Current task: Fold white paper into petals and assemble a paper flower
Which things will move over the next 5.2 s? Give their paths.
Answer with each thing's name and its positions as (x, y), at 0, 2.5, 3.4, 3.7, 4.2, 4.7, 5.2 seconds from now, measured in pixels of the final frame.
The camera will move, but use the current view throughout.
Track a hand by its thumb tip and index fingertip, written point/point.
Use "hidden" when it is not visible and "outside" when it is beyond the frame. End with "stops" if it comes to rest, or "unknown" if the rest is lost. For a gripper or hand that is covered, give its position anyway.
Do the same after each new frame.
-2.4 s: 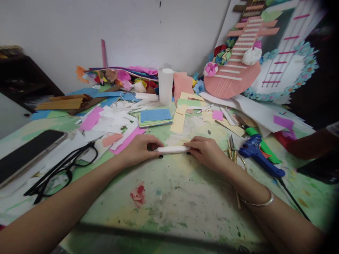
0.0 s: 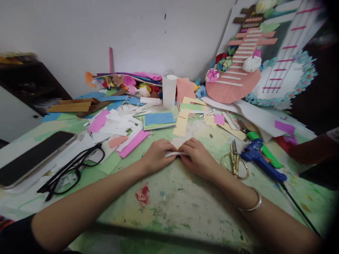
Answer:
pleated white paper: (176, 153) (175, 155) (176, 155) (176, 155) (179, 149) (199, 136) (206, 131)
thin white string: hidden hidden (134, 104) (145, 89) (186, 33) (204, 123) (182, 117)
right hand: (182, 154)/(179, 154) (186, 157)/(183, 158) (185, 158)/(182, 158) (185, 158)/(182, 158) (190, 151)/(185, 153) (208, 141)/(205, 141) (213, 138)/(211, 138)

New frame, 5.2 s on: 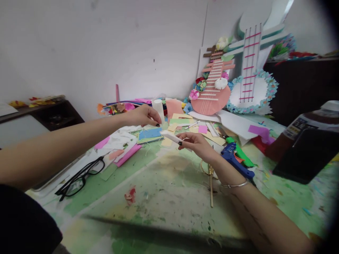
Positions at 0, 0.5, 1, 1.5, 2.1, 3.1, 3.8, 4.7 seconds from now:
pleated white paper: (174, 138) (178, 140) (174, 142) (178, 134) (163, 158) (167, 141) (159, 151) (165, 155)
thin white string: (160, 130) (170, 136) (161, 127) (165, 149) (164, 139) hidden (164, 149) (165, 156)
left hand: (158, 124)/(160, 123) (168, 128)/(170, 126) (157, 123)/(159, 121) (158, 151)/(160, 150) (162, 136)/(164, 135) unknown
right hand: (180, 143)/(180, 143) (180, 144)/(179, 144) (180, 146)/(180, 147) (183, 141)/(182, 141) (170, 160)/(172, 161) (174, 146)/(169, 146) (171, 153)/(160, 151) (174, 151)/(169, 156)

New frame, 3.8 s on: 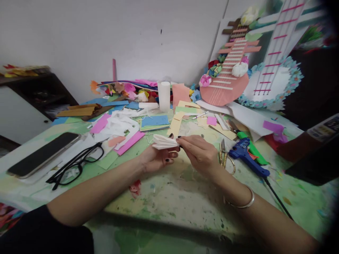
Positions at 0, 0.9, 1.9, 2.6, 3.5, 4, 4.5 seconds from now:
pleated white paper: (169, 143) (175, 147) (176, 138) (174, 147) (175, 151) (186, 157) (179, 139)
thin white string: (175, 140) (175, 148) (174, 146) (176, 150) (177, 152) (181, 151) (176, 146)
left hand: (176, 140)/(177, 144) (176, 149)/(178, 151) (176, 142)/(177, 138) (175, 148)/(179, 146) (177, 153)/(182, 154) (183, 157)/(182, 157) (178, 144)/(175, 141)
right hand: (184, 146)/(173, 143) (187, 144)/(180, 149) (176, 149)/(175, 148) (182, 150)/(178, 155) (182, 149)/(177, 154) (181, 148)/(181, 150) (176, 149)/(175, 151)

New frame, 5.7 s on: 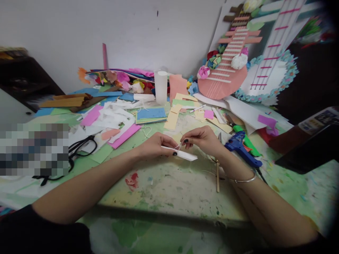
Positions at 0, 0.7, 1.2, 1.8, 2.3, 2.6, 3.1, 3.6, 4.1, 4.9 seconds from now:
pleated white paper: (181, 154) (175, 136) (177, 142) (178, 153) (180, 153) (182, 158) (185, 163) (185, 160) (186, 159) (181, 158)
thin white string: (180, 147) (177, 136) (181, 140) (178, 142) (178, 143) (178, 144) (177, 147) (179, 145) (181, 146) (177, 144)
left hand: (176, 155)/(179, 152) (175, 139)/(173, 136) (180, 143)/(181, 143) (179, 145)/(180, 146) (180, 141)/(176, 142) (180, 142)/(176, 142) (179, 143)/(177, 141) (179, 142)/(179, 142) (181, 149)/(180, 150) (180, 147)/(178, 141)
right hand: (183, 141)/(181, 143) (185, 134)/(181, 133) (179, 141)/(176, 141) (178, 142)/(180, 141) (183, 141)/(184, 138) (182, 146)/(183, 143) (178, 150)/(178, 150) (180, 147)/(183, 144) (181, 146)/(182, 143) (182, 147)/(180, 147)

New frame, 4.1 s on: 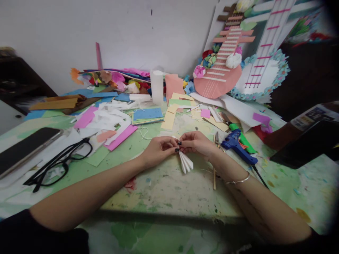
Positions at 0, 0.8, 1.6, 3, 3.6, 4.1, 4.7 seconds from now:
pleated white paper: (184, 159) (179, 158) (179, 153) (176, 150) (179, 148) (178, 151) (179, 151)
left hand: (179, 149)/(178, 150) (178, 147)/(175, 141) (178, 142)/(171, 135) (171, 145)/(172, 143) (170, 145)/(177, 142) (170, 146)/(179, 144) (171, 146)/(175, 145)
right hand: (179, 146)/(180, 143) (180, 147)/(178, 147) (179, 141)/(179, 139) (181, 143)/(173, 144) (187, 140)/(179, 135) (185, 141)/(181, 134) (184, 141)/(182, 134)

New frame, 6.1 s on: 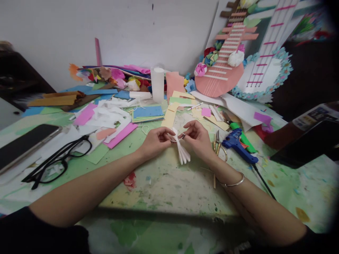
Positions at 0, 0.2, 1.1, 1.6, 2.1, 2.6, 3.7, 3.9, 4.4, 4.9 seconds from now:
pleated white paper: (181, 148) (183, 150) (181, 154) (179, 155) (179, 153) (179, 153) (168, 148) (170, 149) (172, 147) (173, 146)
left hand: (173, 143)/(175, 136) (173, 144)/(177, 138) (179, 143)/(177, 131) (178, 144)/(177, 134) (175, 141)/(172, 138) (170, 141)/(173, 141) (172, 139)/(169, 137) (173, 139)/(169, 137) (174, 139)/(166, 139) (174, 138)/(173, 135)
right hand: (184, 137)/(186, 128) (184, 138)/(185, 129) (178, 140)/(179, 134) (176, 139)/(179, 135) (174, 144)/(176, 135) (175, 143)/(175, 138) (174, 144)/(173, 138) (175, 143)/(175, 137) (176, 144)/(175, 135) (177, 138)/(178, 134)

